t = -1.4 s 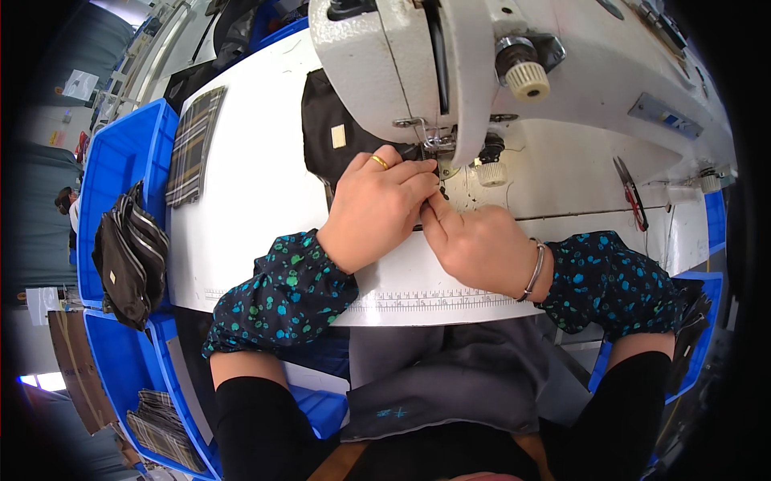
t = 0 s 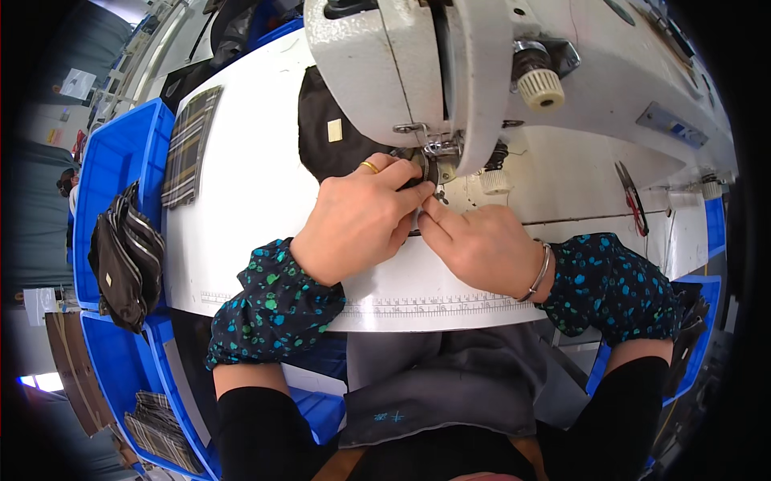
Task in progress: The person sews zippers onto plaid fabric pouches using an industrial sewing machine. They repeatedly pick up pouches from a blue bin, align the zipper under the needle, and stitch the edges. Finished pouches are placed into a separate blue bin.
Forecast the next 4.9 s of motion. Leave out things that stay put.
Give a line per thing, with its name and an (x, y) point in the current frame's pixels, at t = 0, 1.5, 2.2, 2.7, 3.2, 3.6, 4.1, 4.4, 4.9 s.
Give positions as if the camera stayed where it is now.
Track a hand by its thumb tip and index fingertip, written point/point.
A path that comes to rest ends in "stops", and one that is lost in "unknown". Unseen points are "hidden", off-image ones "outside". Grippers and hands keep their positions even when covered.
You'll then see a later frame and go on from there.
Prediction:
black zippered pouch with gold label: (347, 138) (321, 161) (316, 159) (318, 174) (318, 174) (324, 178) (325, 192) (326, 195) (326, 189)
left hand: (406, 211)/(423, 187) (394, 213)/(416, 177) (403, 208)/(421, 175) (414, 209)/(431, 176) (403, 207)/(408, 170) (391, 216)/(411, 184) (406, 221)/(424, 195) (410, 222)/(427, 195) (413, 207)/(425, 174)
right hand: (444, 239)/(435, 220) (438, 235)/(431, 220) (436, 234)/(433, 218) (444, 233)/(433, 215) (437, 237)/(439, 222) (428, 247)/(431, 237) (434, 259)/(435, 240) (436, 264)/(437, 242) (442, 245)/(443, 226)

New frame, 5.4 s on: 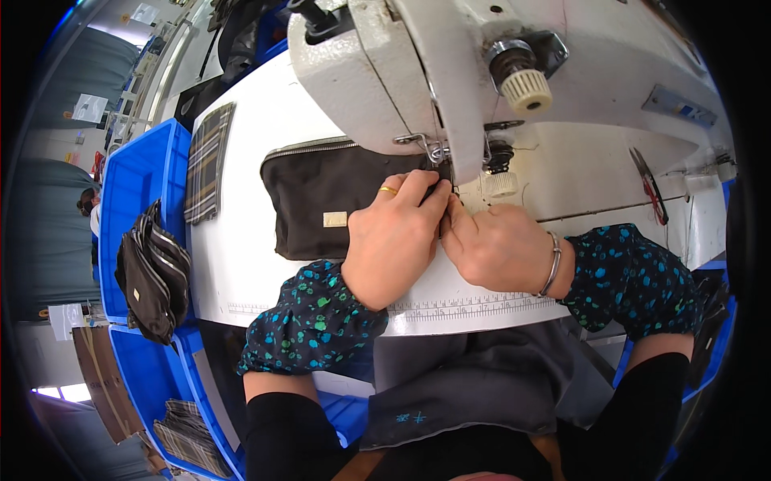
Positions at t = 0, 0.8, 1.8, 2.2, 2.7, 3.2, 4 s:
black zippered pouch with gold label: (345, 195) (344, 192) (343, 191) (336, 184) (337, 183) (338, 182) (333, 173)
left hand: (428, 218)/(442, 186) (434, 210)/(446, 170) (438, 218)/(443, 196) (421, 205)/(437, 179) (417, 207)/(437, 184) (424, 205)/(436, 176) (411, 189)/(427, 159)
right hand: (461, 246)/(459, 223) (466, 240)/(464, 220) (462, 249)/(464, 235) (463, 231)/(454, 203) (463, 233)/(451, 207) (464, 231)/(451, 202) (464, 229)/(450, 196)

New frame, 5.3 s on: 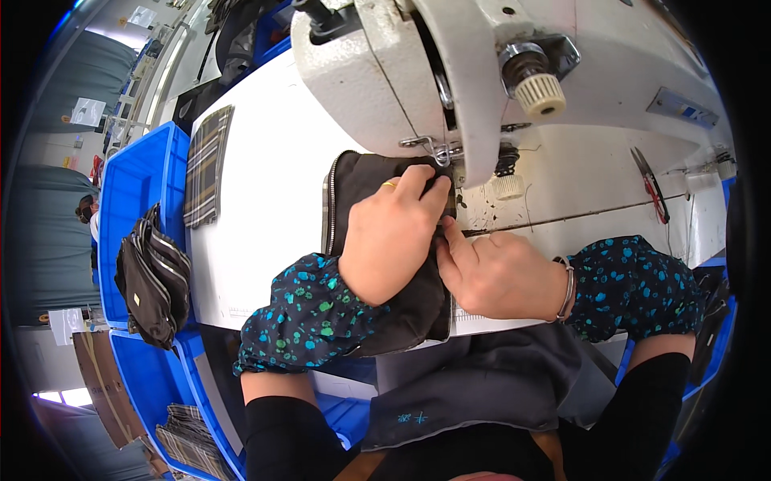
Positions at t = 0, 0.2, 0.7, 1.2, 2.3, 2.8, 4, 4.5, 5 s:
black zippered pouch with gold label: (388, 247) (388, 247) (390, 252) (390, 259) (387, 221) (385, 215) (382, 174) (380, 171) (384, 176)
left hand: (423, 209)/(440, 179) (427, 213)/(439, 183) (432, 207)/(438, 192) (431, 242)/(437, 194) (423, 269)/(451, 228) (437, 268)/(449, 228) (429, 257)/(427, 217) (417, 244)/(424, 235) (421, 256)/(435, 243)
right hand: (461, 268)/(454, 239) (461, 270)/(454, 239) (467, 268)/(461, 236) (469, 269)/(459, 237) (469, 292)/(474, 265) (470, 293)/(478, 271) (471, 235)/(469, 227) (461, 243)/(466, 238) (468, 257)/(468, 244)

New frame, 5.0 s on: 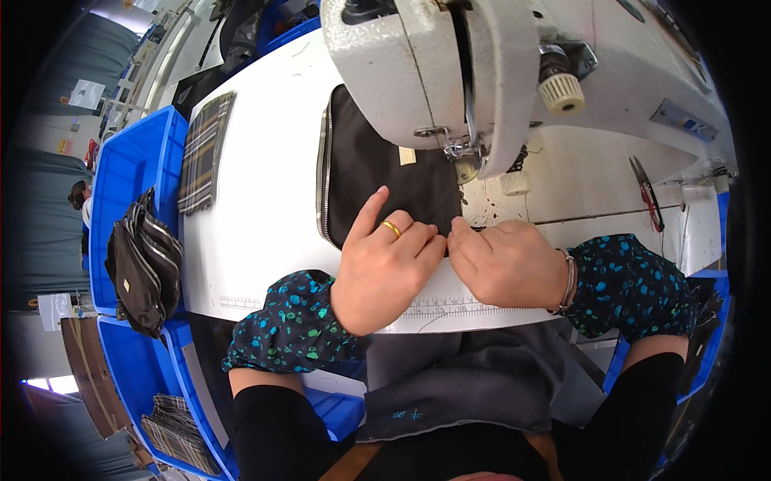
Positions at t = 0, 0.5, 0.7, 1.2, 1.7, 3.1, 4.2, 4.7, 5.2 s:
black zippered pouch with gold label: (388, 168) (373, 129) (356, 114) (351, 115) (449, 272) hidden hidden hidden (693, 342)
black zippered pouch with plaid lining: (136, 269) (136, 269) (136, 269) (136, 269) (136, 269) (136, 269) (138, 275) (88, 275) (350, 407)
plaid fabric panel: (205, 152) (205, 152) (205, 152) (205, 152) (205, 152) (201, 154) (355, 225) (354, 213) (359, 214)
left hand: (420, 250)/(435, 237) (425, 201)/(434, 186) (421, 180)/(432, 162) (405, 178)/(419, 159) (491, 372)/(512, 363) (207, 188)/(207, 184) (164, 235)/(144, 244) (76, 308)/(83, 317) (263, 396)/(249, 395)
right hand: (467, 254)/(467, 240) (475, 214)/(462, 191) (476, 217)/(467, 196) (468, 221)/(470, 211) (498, 309)/(487, 270) (662, 270)/(663, 260) (447, 273)/(446, 239) (447, 264)/(436, 233) (425, 367)/(427, 345)

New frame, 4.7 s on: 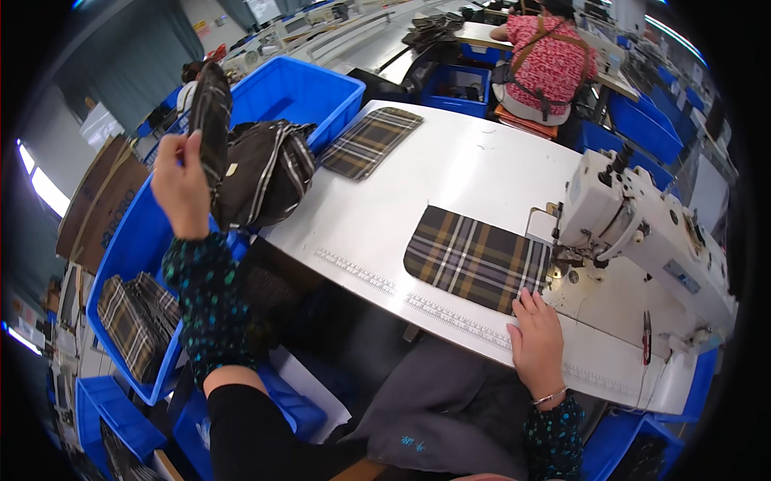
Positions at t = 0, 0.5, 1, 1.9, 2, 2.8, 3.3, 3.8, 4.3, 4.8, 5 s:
black zippered pouch with plaid lining: (211, 126) (414, 387) (424, 363) (457, 393) (457, 392) (465, 410) (447, 324) (479, 264) (482, 269) (470, 290) (473, 286)
plaid fabric panel: (477, 259) (482, 261) (482, 261) (482, 261) (482, 261) (482, 261) (482, 261) (482, 261) (460, 308) (448, 332) (454, 330)
left hand: (194, 132)/(187, 147) (360, 338)/(344, 331) (371, 326)/(356, 320) (469, 366)/(451, 382) (470, 365)/(454, 381) (458, 403)/(457, 405) (321, 297)/(330, 276) (488, 250)/(508, 222) (524, 260)/(524, 252) (516, 285)/(520, 281) (524, 277)/(527, 271)
right hand: (510, 327)/(516, 302) (495, 373)/(507, 355) (500, 368)/(501, 359) (495, 369)/(496, 355) (495, 369)/(496, 355) (494, 400)/(512, 383) (555, 380)/(575, 374) (531, 299)/(532, 290) (527, 310)/(531, 306) (527, 316)/(530, 298) (527, 317)/(532, 302)

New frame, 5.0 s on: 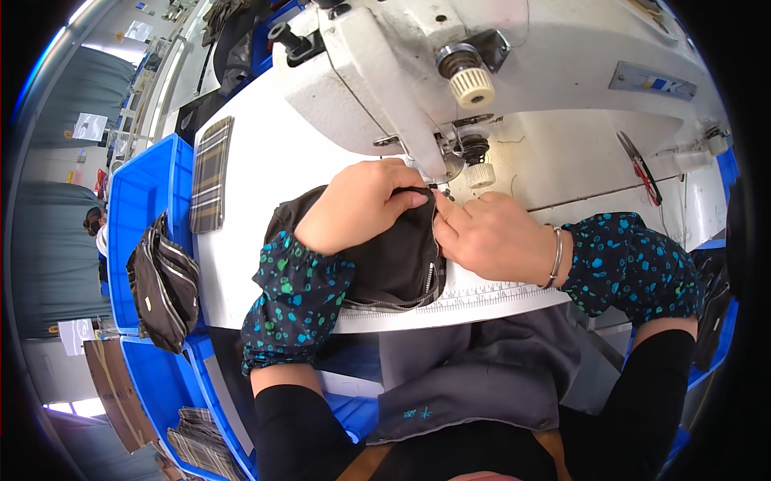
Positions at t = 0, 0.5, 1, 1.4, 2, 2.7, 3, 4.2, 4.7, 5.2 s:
black zippered pouch with plaid lining: (367, 253) (369, 248) (369, 246) (368, 246) (368, 227) (368, 212) (351, 199) (337, 189) stops
plaid fabric panel: (379, 309) (382, 305) (388, 302) (387, 302) (401, 279) (400, 260) (313, 253) (315, 240) stops
left hand: (417, 201)/(418, 189) (417, 195)/(410, 185) (419, 186)/(410, 179) (416, 182)/(404, 177) (421, 159)/(410, 145) (406, 168)/(394, 145) (424, 244)/(434, 202) (428, 194)/(436, 172) (420, 216)/(434, 197) (418, 221)/(442, 194)
right hand: (456, 240)/(449, 220) (453, 243)/(447, 228) (453, 251)/(440, 227) (454, 248)/(444, 223) (461, 217)/(446, 195) (463, 203)/(443, 180) (462, 239)/(453, 211) (462, 228)/(445, 202) (460, 238)/(453, 218) (459, 246)/(450, 226)

